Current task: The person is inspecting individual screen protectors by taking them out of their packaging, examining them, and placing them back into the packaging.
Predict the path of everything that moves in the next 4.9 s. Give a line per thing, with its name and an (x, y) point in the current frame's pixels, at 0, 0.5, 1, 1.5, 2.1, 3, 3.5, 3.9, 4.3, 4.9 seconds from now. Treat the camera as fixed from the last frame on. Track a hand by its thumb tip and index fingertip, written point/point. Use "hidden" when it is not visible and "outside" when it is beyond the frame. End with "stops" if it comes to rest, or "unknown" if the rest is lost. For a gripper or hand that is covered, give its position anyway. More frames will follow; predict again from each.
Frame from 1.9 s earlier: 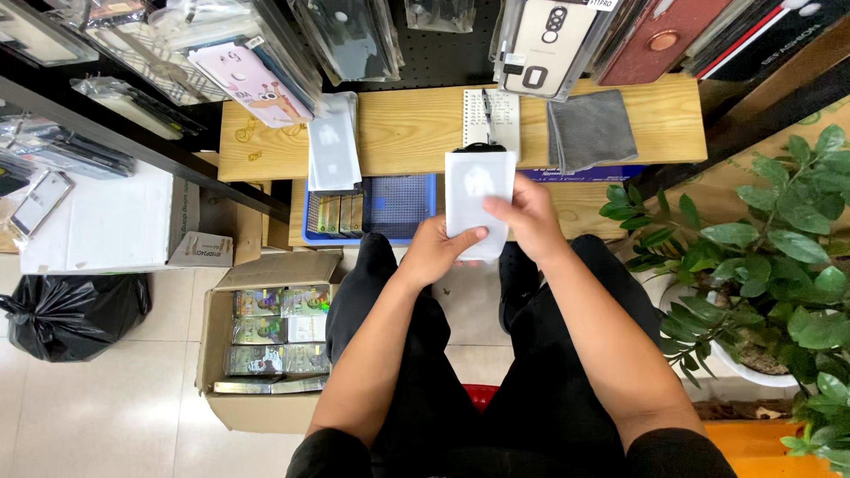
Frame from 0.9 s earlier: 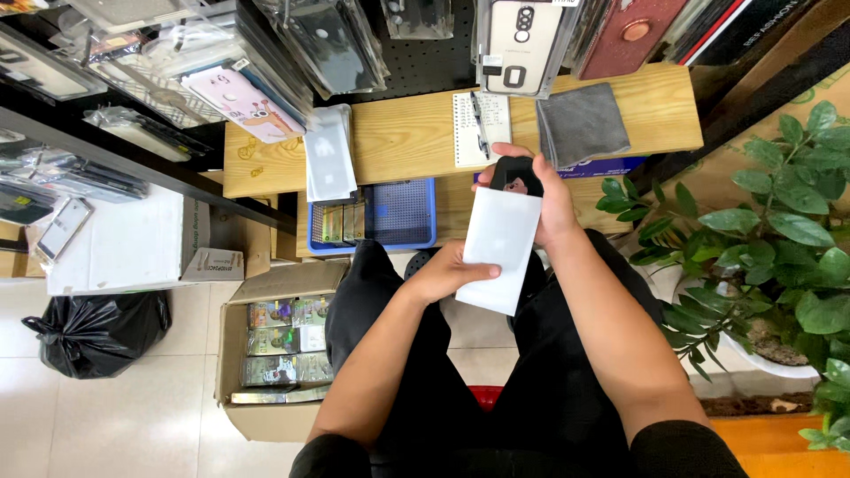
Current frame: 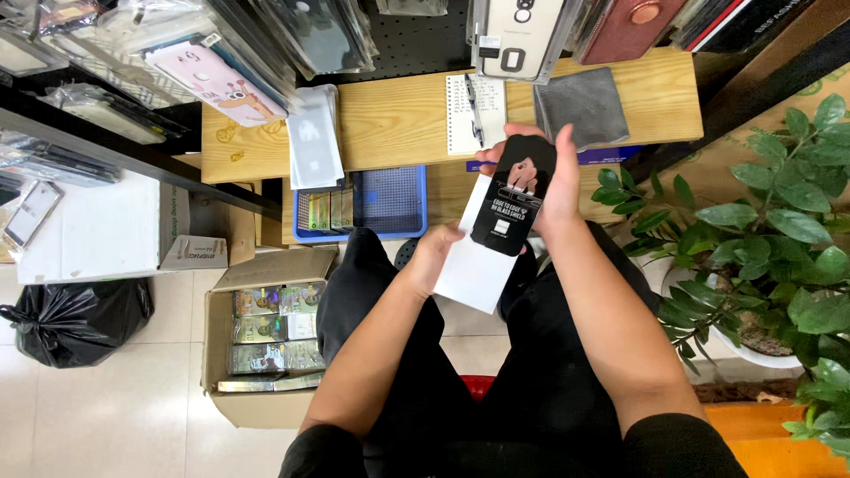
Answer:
black glass screen protector: (514, 194) (482, 223) (472, 222) (452, 203) (409, 182) (394, 186) (400, 188) (431, 198) (419, 190) (452, 209)
single white sleeve: (475, 259) (451, 250) (449, 237) (433, 216) (388, 196) (377, 198) (382, 200) (408, 205) (396, 201) (436, 205)
left hand: (469, 237)/(487, 221) (451, 201)/(504, 214) (445, 206)/(499, 210) (424, 202)/(468, 194) (380, 181)/(428, 165) (363, 190)/(412, 167) (367, 193)/(414, 173) (398, 199)/(442, 183) (385, 189)/(431, 178) (424, 198)/(461, 194)
right hand: (575, 127)/(511, 123) (518, 155)/(475, 151) (502, 170)/(472, 152) (477, 203)/(469, 142) (428, 283)/(400, 241) (417, 290)/(389, 250) (432, 285)/(400, 245) (468, 224)/(441, 175) (427, 288)/(394, 245) (447, 232)/(432, 166)

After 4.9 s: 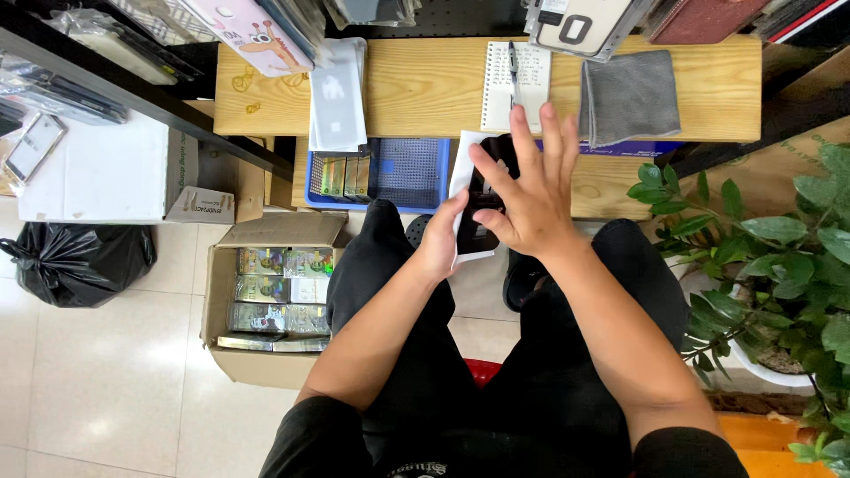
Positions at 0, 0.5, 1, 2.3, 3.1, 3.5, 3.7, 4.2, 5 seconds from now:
black glass screen protector: (483, 193) (472, 184) (436, 162) (461, 161) (511, 189) (558, 173) (556, 178) (551, 182) (545, 183)
single white sleeve: (466, 186) (445, 190) (413, 173) (436, 173) (487, 201) (442, 176) (443, 178) (453, 180) (460, 183)
left hand: (455, 178)/(494, 177) (440, 166)/(493, 170) (405, 151)/(447, 142) (448, 173)/(458, 140) (516, 236)/(497, 157) (428, 168)/(449, 147) (427, 170)/(444, 147) (438, 173)/(448, 151) (450, 174)/(457, 150)
right hand: (479, 218)/(472, 144) (511, 199)/(507, 123) (473, 232)/(459, 165) (477, 255)/(450, 198) (532, 171)/(528, 117) (616, 134)/(573, 93) (609, 139)/(572, 99) (602, 146)/(563, 105) (591, 147)/(553, 108)

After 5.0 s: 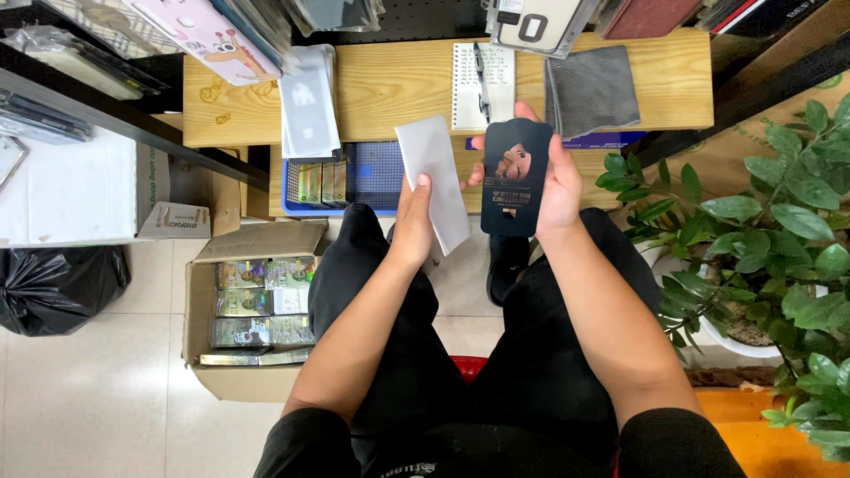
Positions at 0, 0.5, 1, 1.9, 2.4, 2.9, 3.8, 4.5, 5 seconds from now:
black glass screen protector: (515, 178) (512, 175) (486, 180) (529, 139) hidden hidden hidden hidden hidden
single white sleeve: (434, 183) (440, 183) (452, 186) (451, 182) (461, 185) (427, 169) hidden hidden hidden
stack of white sleeves: (309, 104) (309, 104) (309, 104) (309, 104) (309, 104) (309, 104) (305, 99) (242, 155) (398, 47)
left hand: (424, 174)/(430, 152) (439, 173)/(434, 148) (456, 182)/(456, 174) (453, 193)/(459, 181) (455, 183)/(457, 180) (444, 167)/(387, 139) (328, 112)/(274, 84) (279, 148)/(231, 151) (431, 81)/(374, 37)
right hand: (557, 142)/(518, 106) (552, 132)/(514, 102) (507, 155)/(492, 116) (568, 120)/(589, 95) (481, 178)/(480, 140) (438, 190)/(435, 196) (436, 219)/(429, 198) (434, 219)/(427, 199) (443, 145)/(442, 121)

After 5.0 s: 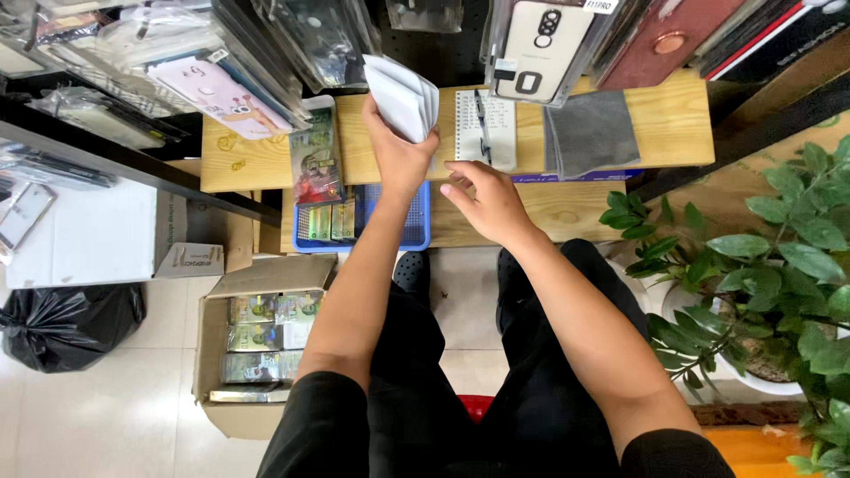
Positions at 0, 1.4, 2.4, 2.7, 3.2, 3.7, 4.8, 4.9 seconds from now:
stack of white sleeves: (401, 100) (457, 191) (466, 177) (465, 184) (467, 180) (468, 182) (424, 123) (417, 126)
left hand: (433, 129)/(378, 92) (455, 205)/(465, 188) (434, 204)/(433, 182) (455, 210)/(446, 184) (447, 202)/(444, 186) (451, 199)/(444, 186) (436, 139)/(395, 111) (443, 141)/(388, 112)
right hand: (446, 189)/(445, 166) (479, 187)/(495, 168) (495, 169)/(502, 168) (487, 182)/(491, 175) (500, 174)/(499, 168) (497, 175)/(496, 166) (421, 143)/(431, 128) (413, 144)/(430, 123)

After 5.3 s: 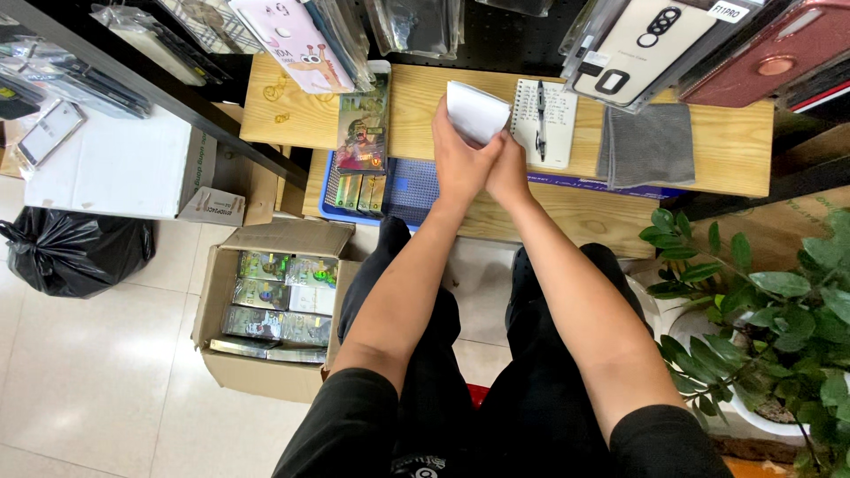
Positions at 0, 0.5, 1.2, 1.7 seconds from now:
stack of white sleeves: (477, 113) (491, 146) (574, 332) (536, 369)
holographic screen protector box: (363, 119) (356, 127) (444, 370) outside
left hand: (505, 133)/(441, 90) (386, 168)/(333, 135) (449, 406)/(412, 365) (451, 463)/(439, 411)
right hand: (465, 144)/(479, 136) (483, 175)/(490, 163) (537, 368)/(546, 329) (530, 407)/(524, 371)

